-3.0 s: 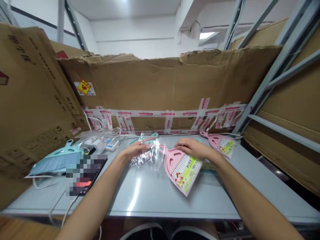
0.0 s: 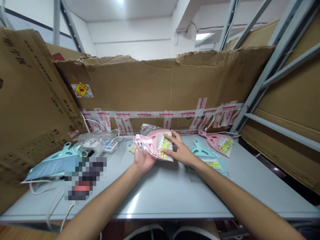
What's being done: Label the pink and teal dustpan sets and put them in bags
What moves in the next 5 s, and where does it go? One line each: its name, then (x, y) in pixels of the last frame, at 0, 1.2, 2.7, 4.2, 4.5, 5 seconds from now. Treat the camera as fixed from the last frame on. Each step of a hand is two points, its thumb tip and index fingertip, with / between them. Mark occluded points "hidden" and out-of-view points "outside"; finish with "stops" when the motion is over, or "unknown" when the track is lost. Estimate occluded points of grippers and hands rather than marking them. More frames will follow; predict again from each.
pink dustpan set: (158, 145) (150, 140) (154, 144) (174, 145) (176, 143) (178, 143)
clear plastic bag: (148, 138) (148, 137) (152, 139) (174, 146) stops
left hand: (147, 137)/(158, 132) (142, 136)/(151, 131) (147, 138)/(157, 133) (163, 145)/(172, 155) (166, 149)/(167, 158) (166, 148)/(168, 153)
right hand: (163, 151)/(163, 135) (166, 152)/(159, 145) (161, 164)/(156, 150) (185, 129)/(187, 131) (187, 129)/(189, 130) (189, 127)/(191, 129)

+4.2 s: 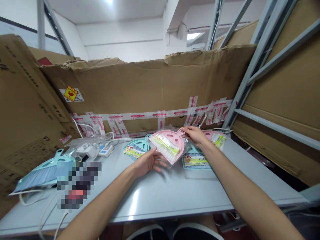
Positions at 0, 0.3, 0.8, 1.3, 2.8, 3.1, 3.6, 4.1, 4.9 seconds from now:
pink dustpan set: (169, 145) (171, 142) (173, 142) (176, 166) (162, 158) stops
clear plastic bag: (169, 146) (169, 147) (171, 147) (175, 172) (165, 163) stops
left hand: (157, 146)/(166, 155) (160, 149)/(161, 158) (160, 148)/(163, 153) (160, 150)/(161, 154) (149, 147)/(147, 144) (142, 145)/(140, 142) (134, 147)/(127, 140) (142, 155)/(136, 144) (126, 145)/(128, 148)
right hand: (179, 128)/(181, 130) (181, 128)/(182, 129) (183, 126)/(184, 127) (173, 138)/(173, 140) (184, 136)/(184, 135) (184, 133)/(184, 135) (180, 132)/(179, 133) stops

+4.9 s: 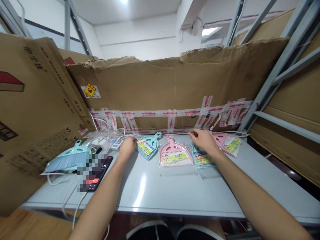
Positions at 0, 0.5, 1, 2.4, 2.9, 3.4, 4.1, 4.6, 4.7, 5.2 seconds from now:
teal dustpan set: (148, 147) (143, 142) (163, 145) (174, 144) (175, 142) (186, 141) (184, 157) (196, 152) (195, 153) (199, 157)
clear plastic bag: (104, 138) (104, 138) (104, 138) hidden (113, 136) (157, 117) (159, 123) (152, 129) (151, 131) (165, 133)
left hand: (136, 141)/(137, 144) (131, 134)/(132, 135) (151, 136)/(149, 138) unknown
right hand: (189, 133)/(190, 135) (189, 133)/(190, 135) (182, 131)/(182, 127) (185, 129)/(186, 134) (187, 127)/(187, 131) (194, 121)/(195, 126) (184, 131)/(184, 134) (190, 126)/(191, 130) (190, 126)/(191, 132) (187, 129)/(187, 135)

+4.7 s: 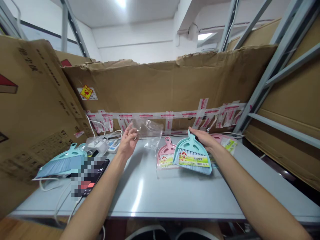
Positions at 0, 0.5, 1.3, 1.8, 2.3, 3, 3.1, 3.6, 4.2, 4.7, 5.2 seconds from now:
teal dustpan set: (193, 155) (197, 159) (192, 163) (195, 162) (199, 167) (196, 175) (196, 175) (182, 157) (171, 139) (172, 139) (164, 140)
clear plastic bag: (149, 133) (163, 135) (160, 137) (155, 132) (158, 164) (163, 166) (164, 168) (158, 161) (148, 152) (147, 145) (148, 145)
left hand: (137, 134)/(132, 127) (146, 140)/(147, 143) (150, 140)/(147, 137) (143, 135)/(141, 133) (154, 148)/(152, 141) (167, 153)/(164, 146) (170, 156)/(166, 148) (160, 146)/(156, 141) (147, 136)/(148, 135) (140, 131)/(146, 131) (134, 129)/(150, 132)
right hand: (187, 128)/(188, 133) (185, 131)/(185, 136) (182, 141)/(183, 140) (182, 139)/(182, 139) (180, 145)/(182, 143) (173, 155)/(175, 155) (171, 157)/(174, 156) (183, 130)/(184, 133) (179, 139)/(180, 138) (180, 139)/(181, 138) (174, 141)/(175, 140)

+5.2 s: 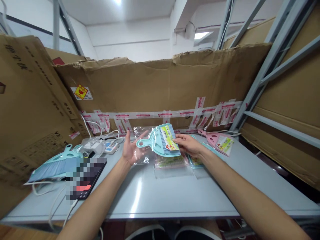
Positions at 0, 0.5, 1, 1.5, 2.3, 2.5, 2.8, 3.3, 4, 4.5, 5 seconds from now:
teal dustpan set: (162, 140) (165, 134) (160, 138) (161, 138) (163, 140) (163, 138) (164, 140) (155, 140) stops
clear plastic bag: (145, 145) (152, 134) (150, 134) (151, 133) (155, 132) (158, 131) (160, 134) (154, 135) (159, 137) (161, 137) (158, 138)
left hand: (130, 129)/(147, 132) (136, 132)/(151, 132) (134, 133)/(150, 132) (134, 132)/(151, 132) (128, 133)/(152, 132) (134, 135)/(154, 131) (153, 142)/(157, 137) (147, 139)/(151, 134) (149, 140)/(156, 137) (140, 135)/(146, 132) (138, 134)/(144, 134)
right hand: (172, 141)/(173, 140) (173, 135)/(174, 135) (170, 138)/(170, 139) (168, 143)/(171, 125) (164, 146)/(166, 131) (164, 145)/(166, 131) (162, 148)/(167, 131) (166, 143)/(166, 136) (174, 133)/(174, 136) (172, 136)/(170, 138) (171, 137)/(171, 142)

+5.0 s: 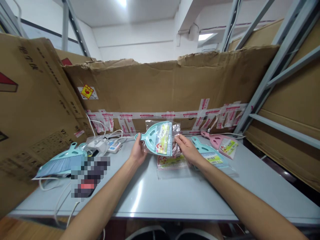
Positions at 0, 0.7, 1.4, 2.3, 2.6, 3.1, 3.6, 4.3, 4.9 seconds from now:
teal dustpan set: (159, 139) (149, 149) (140, 161) (131, 145) stops
clear plastic bag: (163, 138) (153, 151) (140, 166) (130, 150) stops
bagged teal dustpan set: (210, 155) (210, 155) (210, 155) (184, 153) stops
pink dustpan set: (225, 145) (225, 145) (225, 145) (225, 145) (228, 143) (223, 143) (213, 145) (213, 148) (213, 148)
clear plastic bag: hidden hidden (100, 141) (100, 141) (100, 141) (103, 140) (150, 131) (159, 141) (157, 151)
left hand: (141, 134)/(148, 134) (137, 132)/(140, 136) (144, 138)/(141, 140) (145, 148)/(144, 141) (145, 139)/(142, 137) (115, 130)/(123, 133) (153, 146)/(157, 147) (157, 143)/(160, 141) (153, 146)/(155, 144)
right hand: (174, 137)/(174, 143) (177, 134)/(177, 140) (178, 144)/(177, 139) (175, 139)/(176, 142) (201, 134)/(204, 134) (204, 138)/(205, 136) (194, 137)/(196, 139) (176, 141)/(175, 132) (202, 128)/(199, 126)

